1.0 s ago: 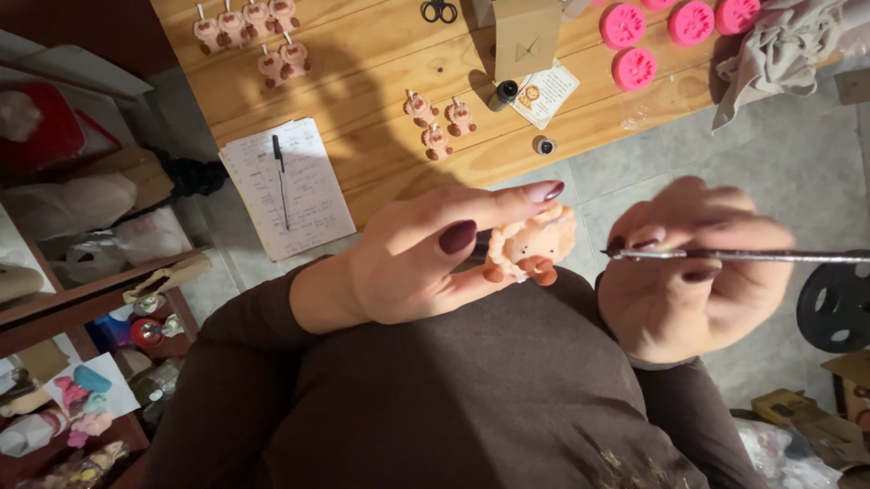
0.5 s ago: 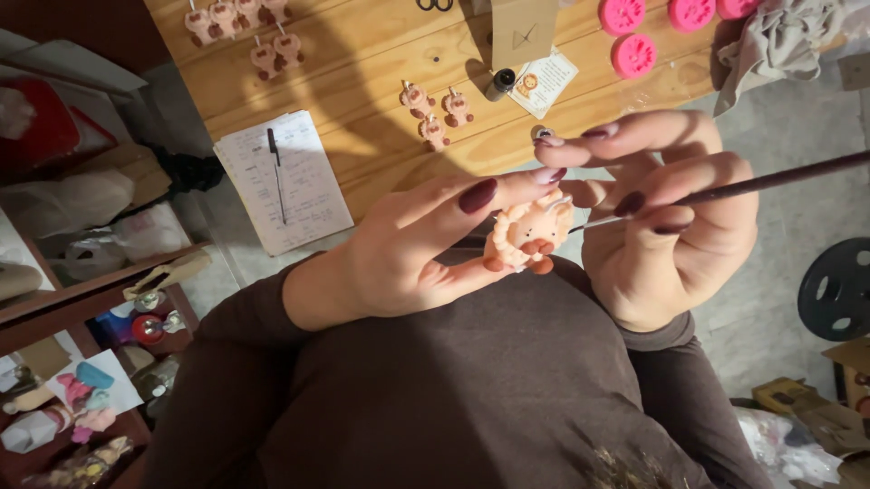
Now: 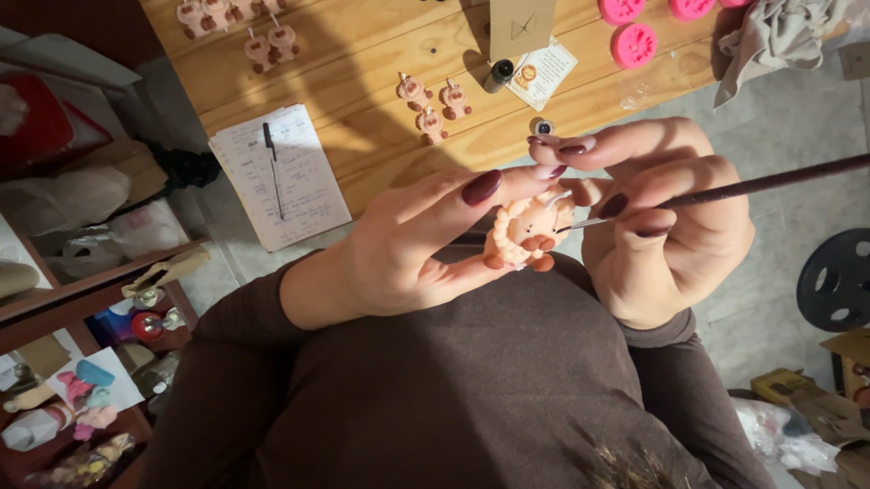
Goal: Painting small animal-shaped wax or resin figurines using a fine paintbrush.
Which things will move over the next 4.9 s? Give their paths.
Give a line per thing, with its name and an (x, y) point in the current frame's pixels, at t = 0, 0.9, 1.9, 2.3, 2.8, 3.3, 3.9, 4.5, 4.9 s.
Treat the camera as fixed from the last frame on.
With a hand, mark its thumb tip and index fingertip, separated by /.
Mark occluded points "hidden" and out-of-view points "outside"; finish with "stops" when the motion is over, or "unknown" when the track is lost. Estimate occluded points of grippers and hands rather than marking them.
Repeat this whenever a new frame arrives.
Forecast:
fine dark-handled paintbrush: (718, 194) (715, 198) (714, 201) (713, 204) (714, 205) (714, 219) stops
left hand: (532, 265)/(488, 185) (534, 269)/(490, 185) (533, 269)/(492, 187) (530, 264)/(491, 187) (531, 263)/(490, 190) (533, 265)/(494, 202) stops
right hand: (652, 224)/(634, 192) (651, 224)/(637, 195) (652, 227)/(642, 195) (653, 229)/(641, 197) (652, 234)/(642, 198) (653, 244)/(642, 212) (649, 243)/(639, 210) (655, 246)/(641, 211) (663, 241)/(655, 212)

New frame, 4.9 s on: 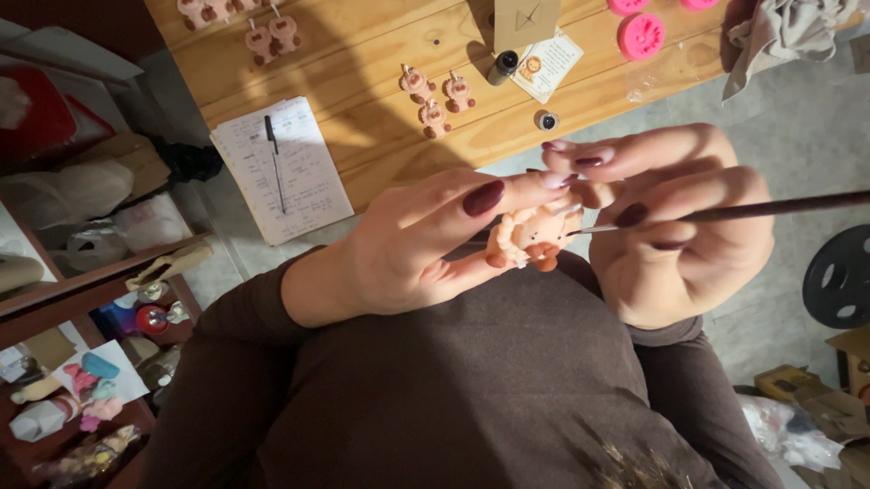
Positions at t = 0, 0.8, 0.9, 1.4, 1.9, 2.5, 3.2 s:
peach lion figurine: (534, 234) (528, 217) (519, 216) stops
fine dark-handled paintbrush: (722, 213) (722, 199) (714, 168) (702, 145) (697, 147) stops
left hand: (532, 259)/(497, 194) (525, 252)/(539, 162) (518, 250)/(523, 152) (515, 241)/(522, 128) (518, 243)/(522, 120) (517, 242)/(514, 124) (516, 241)/(520, 115)
right hand: (667, 238)/(659, 208) (657, 195)/(642, 186) (618, 191)/(596, 184) (578, 178)/(577, 169) (570, 179)/(575, 170) (574, 187)/(575, 172) (581, 182)/(581, 169)

